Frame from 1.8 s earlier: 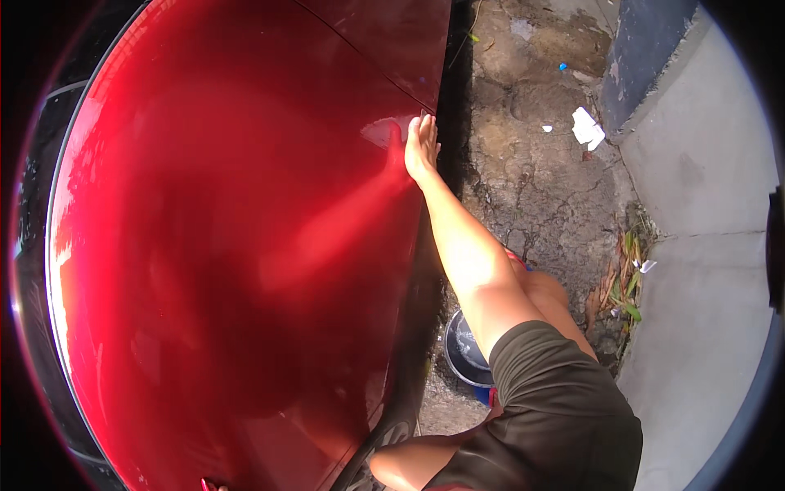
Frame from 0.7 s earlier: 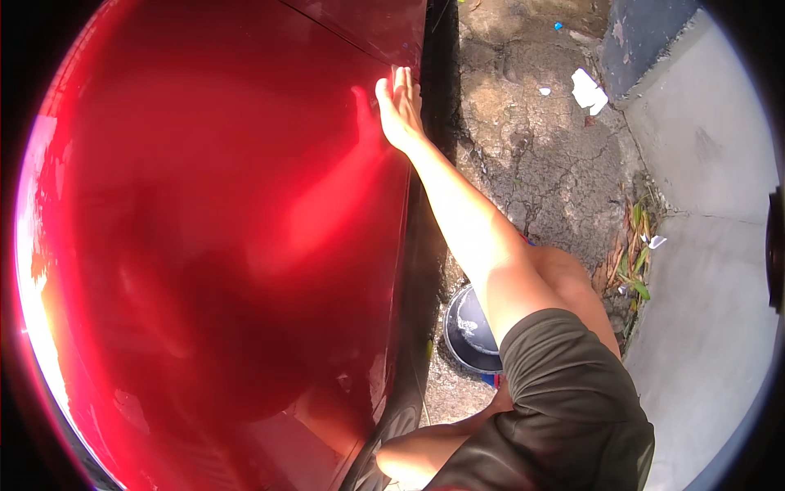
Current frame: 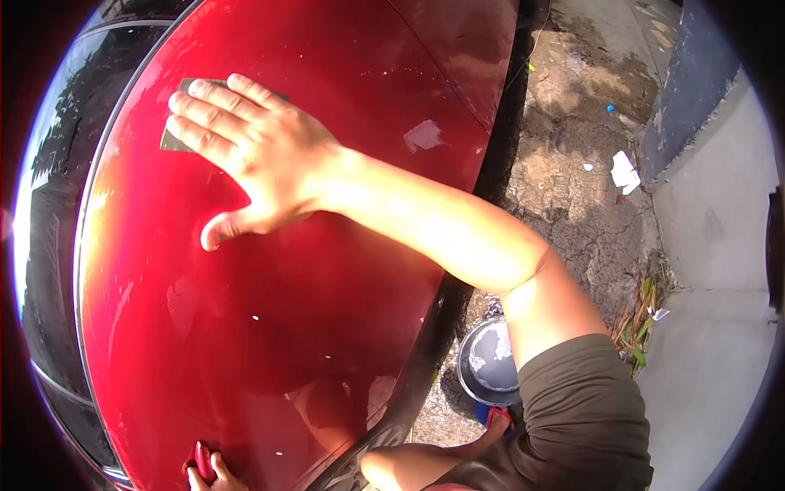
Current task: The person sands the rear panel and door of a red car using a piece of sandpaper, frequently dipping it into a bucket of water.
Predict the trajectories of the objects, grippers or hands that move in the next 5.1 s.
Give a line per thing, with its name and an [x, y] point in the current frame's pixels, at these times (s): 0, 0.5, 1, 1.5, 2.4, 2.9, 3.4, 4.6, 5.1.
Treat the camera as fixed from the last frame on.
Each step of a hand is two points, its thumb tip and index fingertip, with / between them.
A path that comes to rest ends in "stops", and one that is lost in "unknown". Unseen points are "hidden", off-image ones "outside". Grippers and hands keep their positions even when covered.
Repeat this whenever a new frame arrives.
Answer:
gray-green piece of sandpaper: [211, 113] [154, 170] [355, 84] [467, 278] [526, 326] [371, 412] [400, 415] [486, 329] [177, 468]
left hand: [209, 448]/[190, 458] [231, 445]/[210, 464] [233, 434]/[222, 469] [273, 429]/[232, 433] unknown
right hand: [206, 177]/[213, 49] [164, 239]/[142, 118] [325, 120]/[348, 67] [476, 256]/[464, 259] [522, 319]/[520, 313] [378, 415]/[363, 403] [403, 421]/[387, 404] [496, 337]/[491, 321] [194, 477]/[181, 463]

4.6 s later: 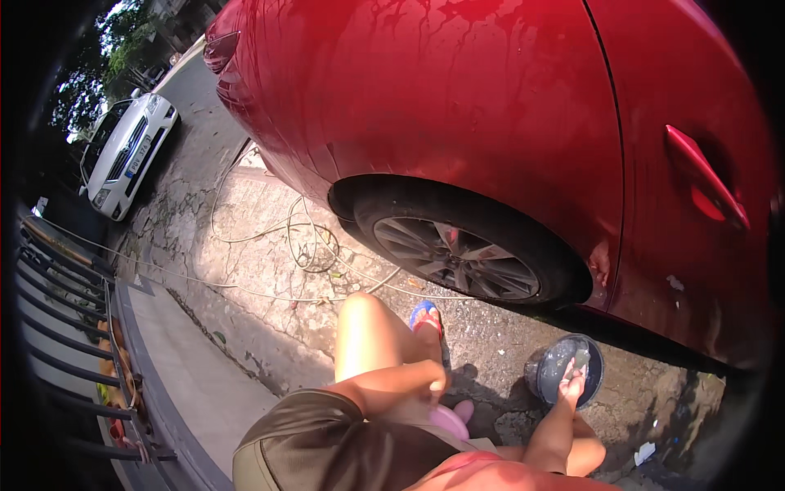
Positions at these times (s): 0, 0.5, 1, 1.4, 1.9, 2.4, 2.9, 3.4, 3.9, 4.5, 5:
gray-green piece of sandpaper: [580, 361] [672, 82] [555, 342] hidden outside outside outside outside outside outside outside
right hand: [577, 372]/[583, 363] [682, 120]/[683, 103] [561, 337]/[569, 333] unknown

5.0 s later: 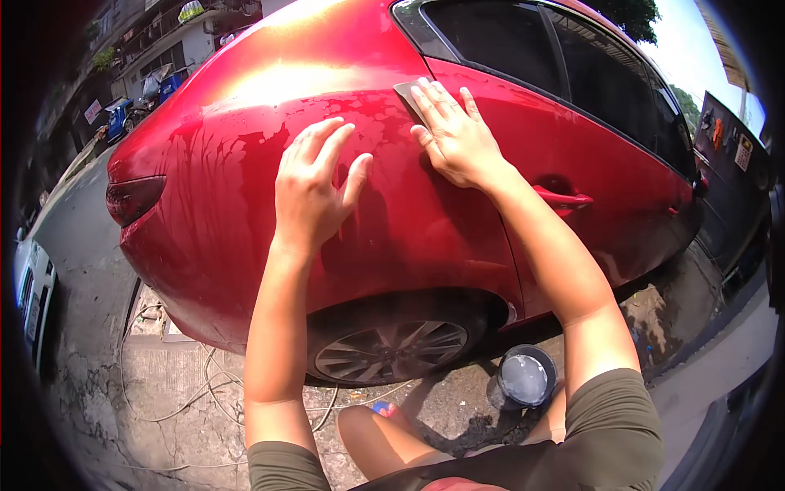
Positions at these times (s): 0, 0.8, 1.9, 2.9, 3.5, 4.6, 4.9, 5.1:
gray-green piece of sandpaper: [417, 101] [232, 107] [249, 109] [407, 99] [471, 219] [446, 143] [288, 119] [408, 102]
left hand: [368, 165]/[355, 134] [191, 131]/[175, 121] [192, 123]/[173, 120] [309, 123]/[275, 87] [291, 132]/[259, 97] [242, 172]/[223, 137] [240, 185]/[214, 153] [243, 178]/[216, 144]
right hand: [411, 122]/[414, 85] [249, 121]/[239, 97] [262, 135]/[250, 99] [418, 147]/[409, 104] [453, 240]/[457, 192] [403, 174]/[404, 124] [305, 153]/[299, 101] [396, 136]/[388, 89]

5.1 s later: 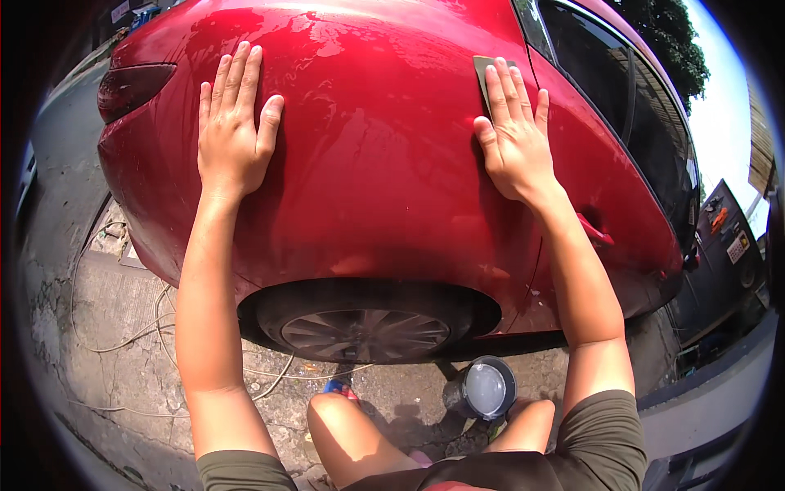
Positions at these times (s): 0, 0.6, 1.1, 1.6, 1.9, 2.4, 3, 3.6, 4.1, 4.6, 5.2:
gray-green piece of sandpaper: [493, 83] [433, 63] [495, 92] [343, 46] [491, 88] [373, 39] [453, 374] [479, 321] [501, 271] [462, 384] [539, 273]
right hand: [466, 112]/[476, 62] [442, 108]/[432, 55] [479, 131]/[466, 78] [355, 100]/[342, 45] [464, 125]/[477, 73] [358, 79]/[376, 29] [466, 366]/[450, 343] [468, 392]/[467, 386] [510, 283]/[502, 260] [468, 385]/[463, 375] [533, 292]/[542, 257]

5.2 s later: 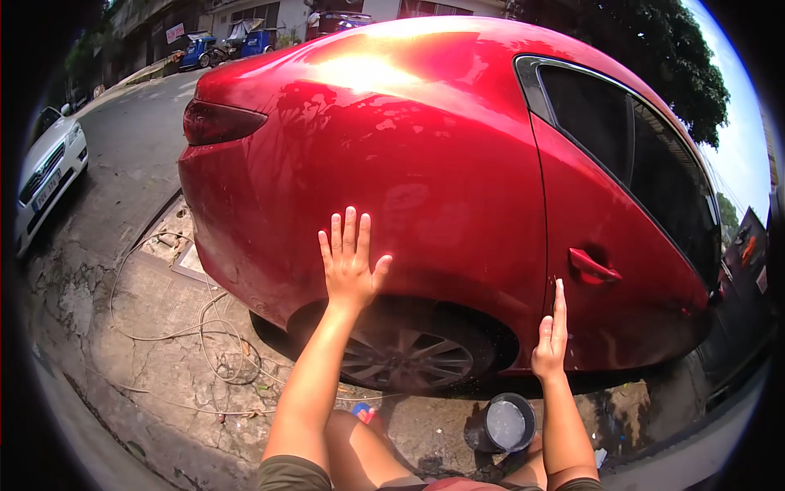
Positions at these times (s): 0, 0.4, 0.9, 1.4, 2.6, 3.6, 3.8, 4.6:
gray-green piece of sandpaper: [554, 301] [400, 191] [374, 172] [330, 198] [452, 267] [348, 212] [439, 230] hidden
left hand: [391, 256]/[363, 215] [401, 300]/[366, 270] [437, 361]/[433, 346] [437, 364]/[431, 352] [450, 376]/[442, 364] [444, 367]/[435, 357] [430, 374]/[422, 364] [445, 370]/[438, 360]
right hand: [548, 318]/[557, 288] [371, 249]/[387, 189] [365, 255]/[383, 175] [343, 280]/[338, 205] [437, 318]/[426, 275] [361, 291]/[347, 222] [439, 305]/[434, 239] [422, 208]/[441, 136]

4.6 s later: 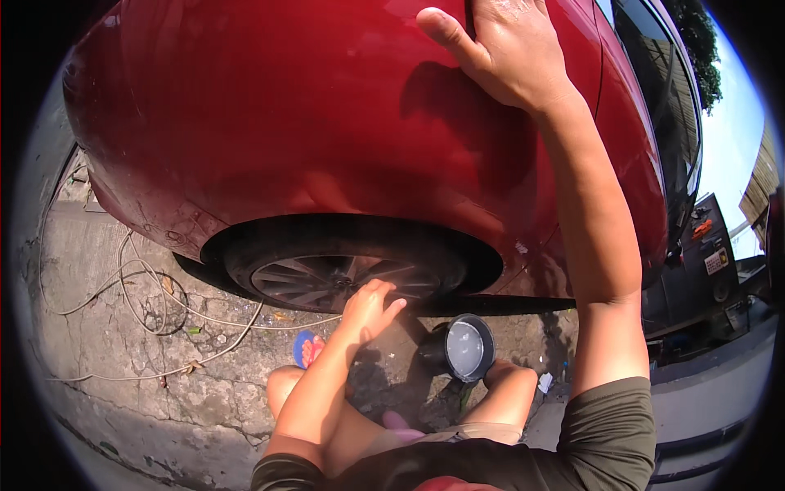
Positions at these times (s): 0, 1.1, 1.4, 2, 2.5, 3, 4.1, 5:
gray-green piece of sandpaper: hidden [450, 10] [507, 33] [545, 88] [547, 203] [561, 99] [456, 349] [480, 322]
left hand: [404, 303]/[392, 288] [418, 303]/[407, 284] [421, 308]/[409, 293] [419, 319]/[408, 306] [432, 318]/[423, 304] [409, 267]/[401, 272] [398, 406]/[394, 387] [308, 446]/[315, 437]
right hand: [406, 78]/outside [399, 163]/[412, 29] [433, 155]/[472, 35] [482, 167]/[538, 89] [481, 236]/[534, 165] [491, 155]/[553, 82] [450, 347]/[455, 341] [440, 352]/[438, 349]

